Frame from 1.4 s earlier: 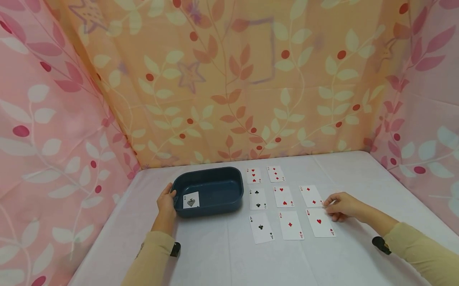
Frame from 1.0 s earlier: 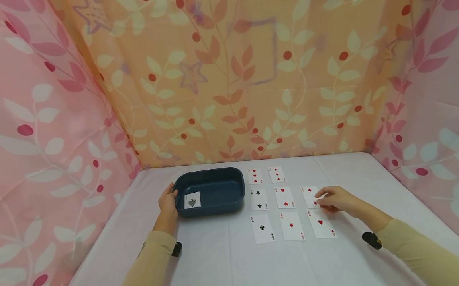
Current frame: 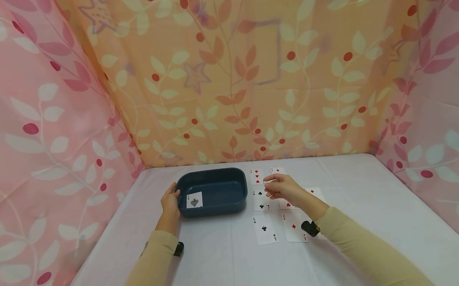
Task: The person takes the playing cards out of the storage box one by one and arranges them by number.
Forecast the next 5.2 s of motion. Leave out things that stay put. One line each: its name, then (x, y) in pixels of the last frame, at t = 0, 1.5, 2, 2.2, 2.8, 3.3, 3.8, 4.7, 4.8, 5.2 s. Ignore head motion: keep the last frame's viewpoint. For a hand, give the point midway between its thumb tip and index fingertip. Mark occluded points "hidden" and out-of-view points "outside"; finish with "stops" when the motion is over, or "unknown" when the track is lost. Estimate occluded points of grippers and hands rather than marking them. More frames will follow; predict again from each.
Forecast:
ace of spades playing card: (194, 202) (194, 202) (194, 202) (194, 202) (198, 203) (198, 203) (198, 203) (217, 188) (220, 187) (242, 188)
right hand: (264, 184) (212, 190) (198, 197) (198, 199) (201, 204) (201, 203) (201, 203) (219, 177) (222, 176) (246, 176)

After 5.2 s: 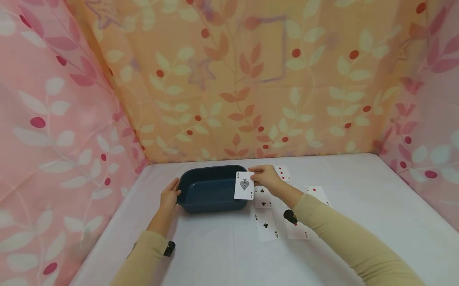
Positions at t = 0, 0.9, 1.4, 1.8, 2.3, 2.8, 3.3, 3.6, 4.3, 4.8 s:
ace of spades playing card: (245, 185) (266, 183) (275, 184) (281, 186) (291, 187) (301, 191) (310, 195) (315, 197) (329, 205) (336, 206)
right hand: (248, 174) (273, 172) (282, 172) (289, 174) (297, 175) (307, 179) (316, 182) (322, 185) (336, 192) (344, 193)

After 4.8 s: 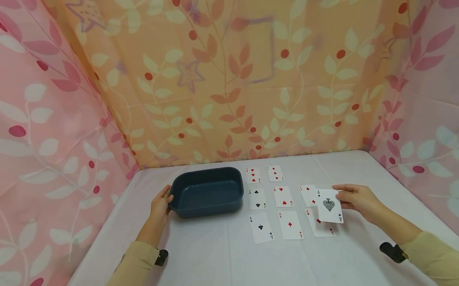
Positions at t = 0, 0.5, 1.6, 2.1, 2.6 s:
ace of spades playing card: (329, 205) (335, 209) hidden hidden (355, 219)

